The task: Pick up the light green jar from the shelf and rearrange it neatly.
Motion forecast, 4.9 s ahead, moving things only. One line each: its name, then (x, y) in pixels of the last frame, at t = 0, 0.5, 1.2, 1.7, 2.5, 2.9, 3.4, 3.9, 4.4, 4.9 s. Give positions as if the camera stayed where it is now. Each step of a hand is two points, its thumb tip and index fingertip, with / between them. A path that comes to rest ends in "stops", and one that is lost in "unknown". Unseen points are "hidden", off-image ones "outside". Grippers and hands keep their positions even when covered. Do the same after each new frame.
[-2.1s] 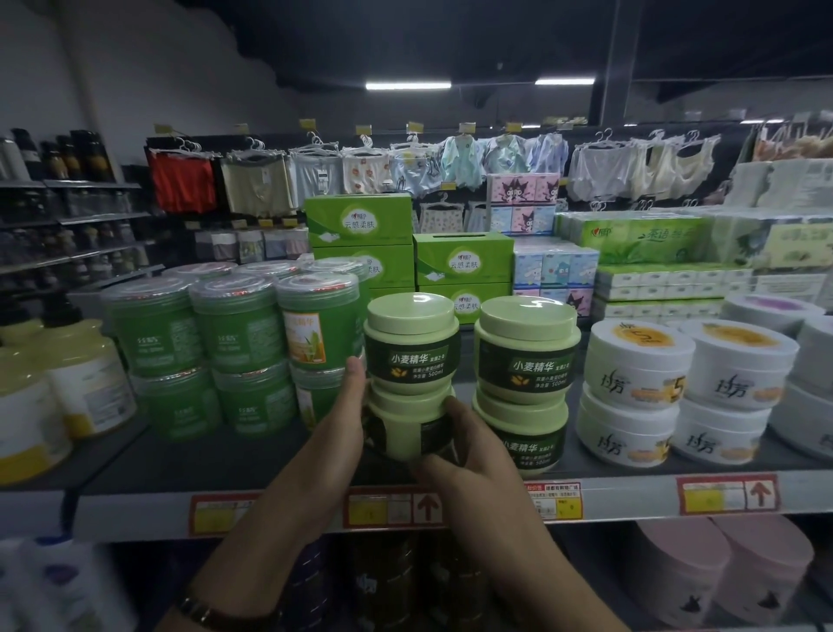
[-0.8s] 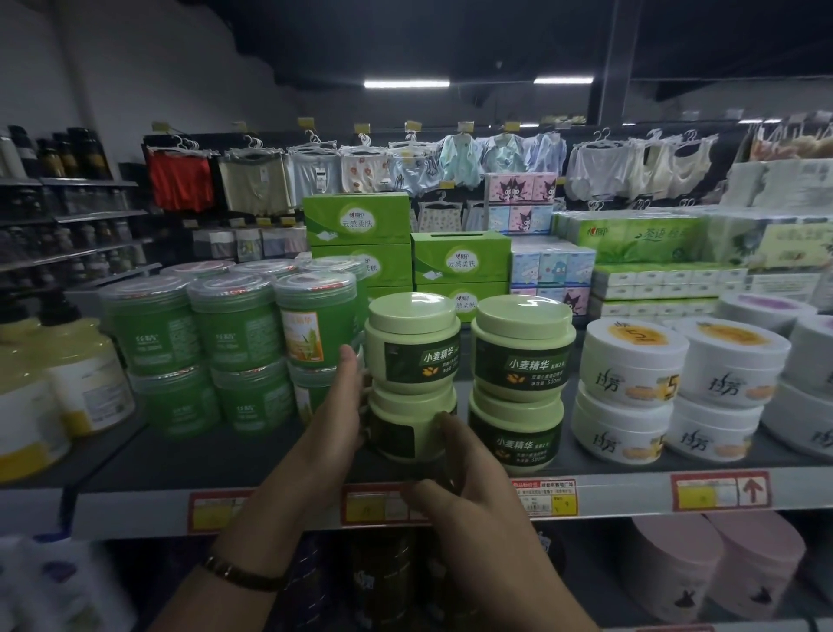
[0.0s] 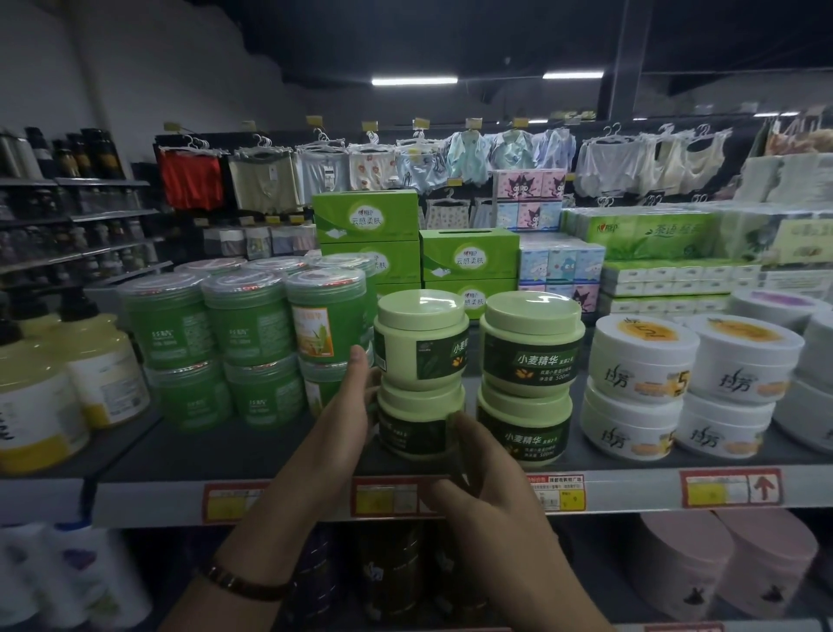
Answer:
left hand: (360, 352)/(406, 376) (367, 349)/(420, 367) (363, 361)/(413, 376) (380, 365)/(427, 369) (386, 373)/(413, 365) (435, 374)/(390, 329) (469, 390)/(397, 330) (452, 387)/(390, 325) (426, 392)/(397, 329) (460, 396)/(403, 326)
right hand: (422, 488)/(433, 405) (419, 498)/(425, 431) (428, 494)/(435, 440) (427, 508)/(452, 404) (436, 496)/(451, 403) (443, 441)/(467, 353) (433, 455)/(460, 354) (431, 463)/(452, 360) (445, 460)/(465, 380) (438, 454)/(465, 367)

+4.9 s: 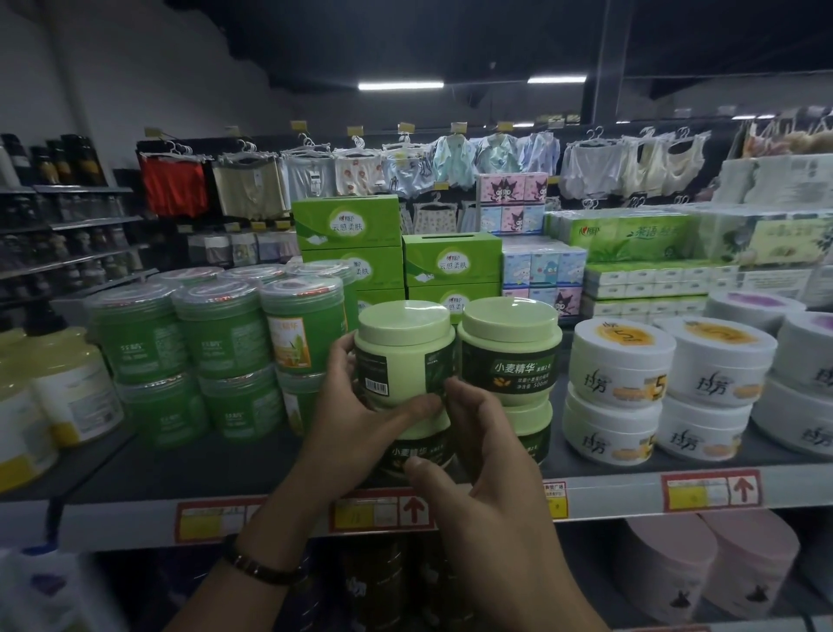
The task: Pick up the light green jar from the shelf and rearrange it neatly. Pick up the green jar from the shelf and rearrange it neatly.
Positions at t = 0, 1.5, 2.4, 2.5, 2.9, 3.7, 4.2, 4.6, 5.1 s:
green jar with orange label: (298, 400) (298, 400) (298, 400) (298, 400) (298, 400) (298, 400) (298, 400) (298, 400) (280, 403)
left hand: (436, 406)/(380, 334) (400, 402)/(376, 340) (376, 393)/(376, 342) (377, 392)/(374, 342) (400, 407)/(378, 345) (398, 400)/(374, 339) (297, 413)/(297, 374) (184, 379)/(253, 364) (198, 363)/(276, 350)
right hand: (410, 468)/(439, 376) (426, 466)/(444, 395) (415, 474)/(434, 396) (413, 476)/(432, 396) (406, 481)/(428, 397) (407, 471)/(425, 399) (332, 481)/(349, 427) (281, 475)/(303, 409) (281, 424)/(280, 376)

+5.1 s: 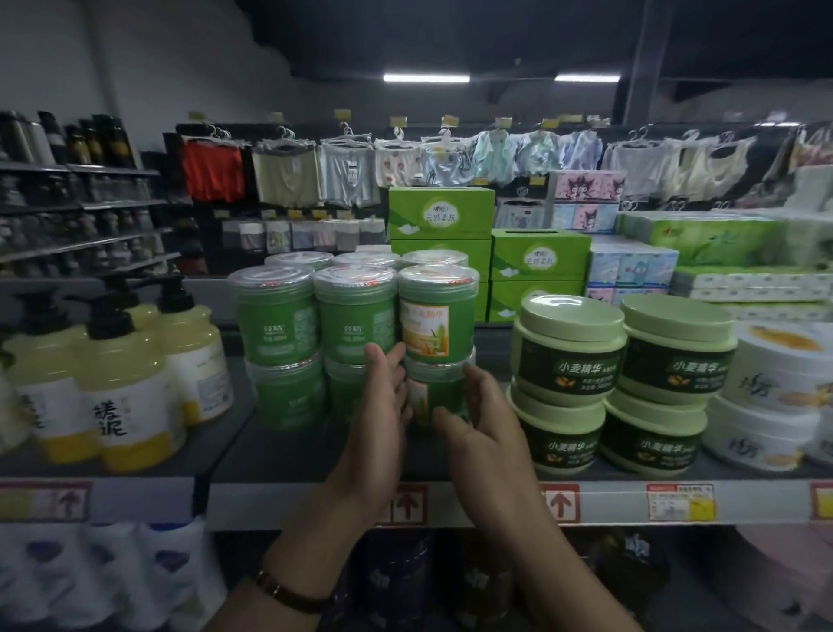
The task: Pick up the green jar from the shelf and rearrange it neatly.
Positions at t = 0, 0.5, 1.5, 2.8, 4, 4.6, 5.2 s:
green jar with orange label: (437, 314) (442, 314) (444, 317) (442, 325) (445, 334) stops
green jar with orange label: (437, 392) (439, 389) (442, 395) (442, 411) (443, 428) (446, 435) (449, 436)
left hand: (380, 348)/(431, 339) (412, 350)/(439, 336) (406, 340)/(463, 350) (409, 360)/(453, 358) (396, 371)/(445, 374) (401, 383)/(438, 380) (446, 375)/(408, 339)
right hand: (437, 413)/(442, 365) (432, 400)/(441, 353) (434, 417)/(440, 360) (460, 446)/(443, 375) (479, 474)/(453, 387) (481, 481)/(459, 392) (477, 456)/(468, 368)

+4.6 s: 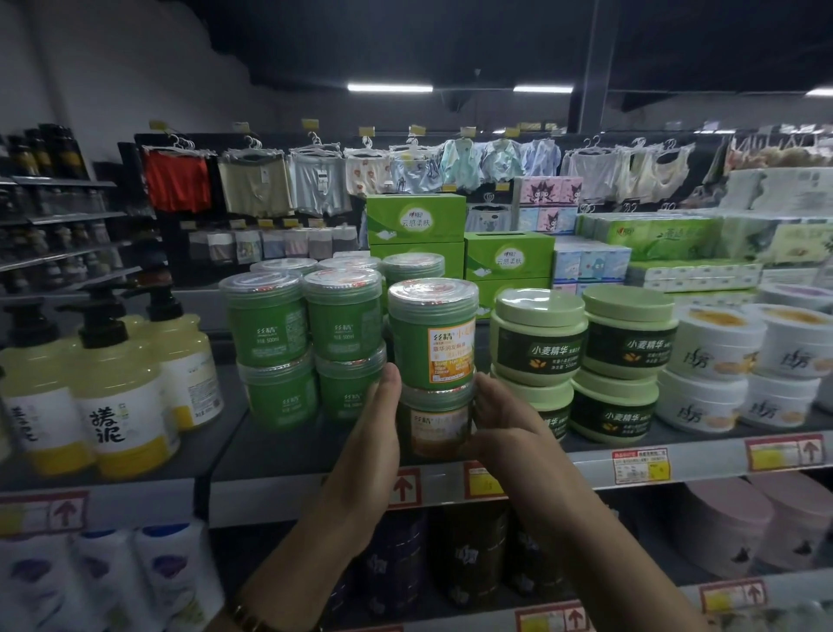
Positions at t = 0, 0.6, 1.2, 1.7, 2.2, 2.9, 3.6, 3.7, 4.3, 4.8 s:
green jar with orange label: (348, 387) (348, 387) (348, 387) (348, 387) (348, 387) (348, 387) (348, 387) (348, 387) (247, 366) (266, 360)
left hand: (395, 370)/(427, 368) (434, 362)/(396, 333) (441, 370)/(409, 328) (421, 370)/(420, 335) (420, 372)/(422, 337) (421, 370)/(417, 333) (385, 382)/(385, 348) (365, 386)/(366, 358) (285, 359)/(328, 345) (311, 351)/(348, 344)
right hand: (469, 456)/(445, 379) (464, 434)/(452, 357) (475, 428)/(450, 352) (471, 441)/(456, 367) (462, 443)/(466, 362) (474, 449)/(477, 360) (454, 433)/(461, 366) (441, 433)/(448, 377) (337, 414)/(340, 364) (324, 387)/(333, 346)

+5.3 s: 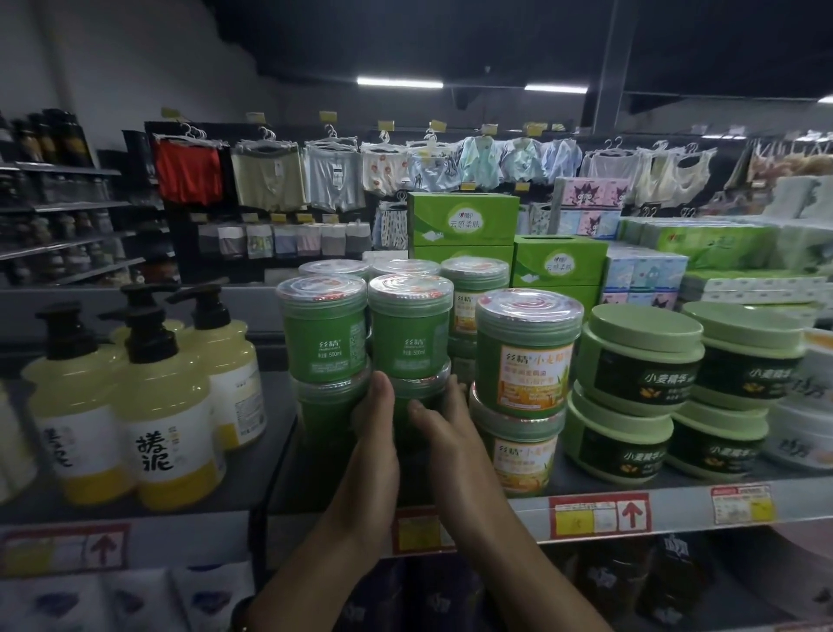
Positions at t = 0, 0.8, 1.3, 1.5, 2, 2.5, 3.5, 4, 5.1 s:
green jar with orange label: (410, 326) (419, 326) (425, 329) (424, 329) (422, 331) (418, 337) (418, 343) (421, 348) (427, 358)
green jar with orange label: (410, 407) (426, 408) (433, 413) (432, 414) (430, 419) (430, 431) (426, 448) (425, 459) (431, 474)
left hand: (392, 372)/(441, 382) (395, 347)/(434, 354) (389, 365)/(443, 371) (379, 348)/(440, 359) (381, 347)/(435, 348) (388, 360)/(436, 358) (374, 378)/(430, 382) (375, 373)/(413, 367) (377, 393)/(432, 406)
right hand: (403, 404)/(413, 355) (418, 408)/(423, 353) (410, 420)/(428, 354) (407, 424)/(431, 353) (403, 432)/(420, 360) (413, 450)/(415, 371) (425, 491)/(415, 395) (421, 485)/(420, 404) (431, 531)/(413, 442)

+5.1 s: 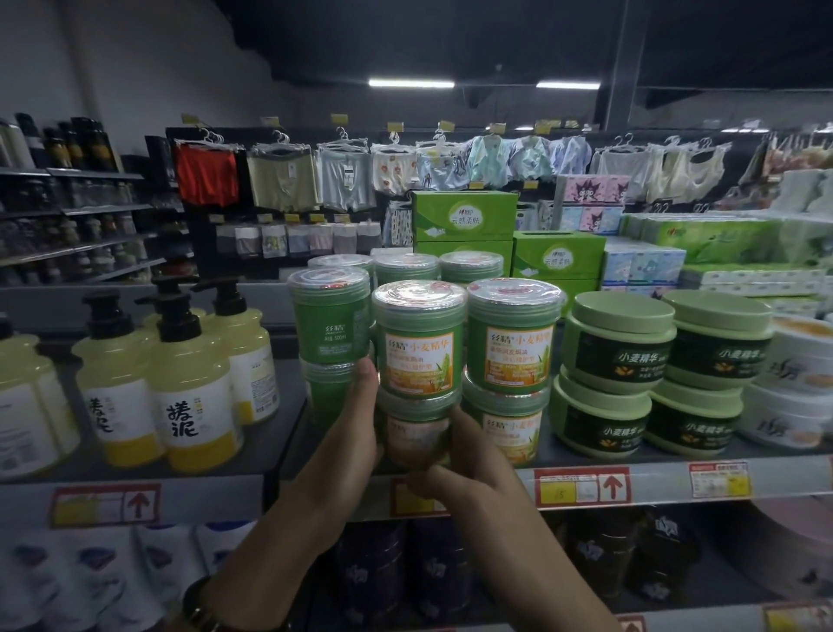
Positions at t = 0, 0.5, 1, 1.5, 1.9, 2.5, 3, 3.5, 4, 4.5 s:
green jar with orange label: (327, 391) (327, 391) (327, 391) (327, 391) (327, 391) (327, 391) (327, 391) (327, 391) (300, 385) (303, 383)
left hand: (375, 369)/(424, 381) (373, 368)/(411, 375) (378, 373)/(414, 372) (410, 381)/(409, 375) (435, 383)/(409, 348) (420, 379)/(405, 349) (398, 371)/(385, 345) (266, 347)/(298, 340) (267, 316)/(324, 336) (272, 309)/(335, 329)
right hand: (420, 487)/(407, 411) (446, 495)/(417, 413) (445, 499)/(418, 411) (450, 488)/(430, 402) (456, 451)/(459, 366) (448, 447)/(458, 363) (442, 449)/(446, 403) (348, 469)/(347, 411) (289, 416)/(308, 354) (295, 420)/(306, 356)

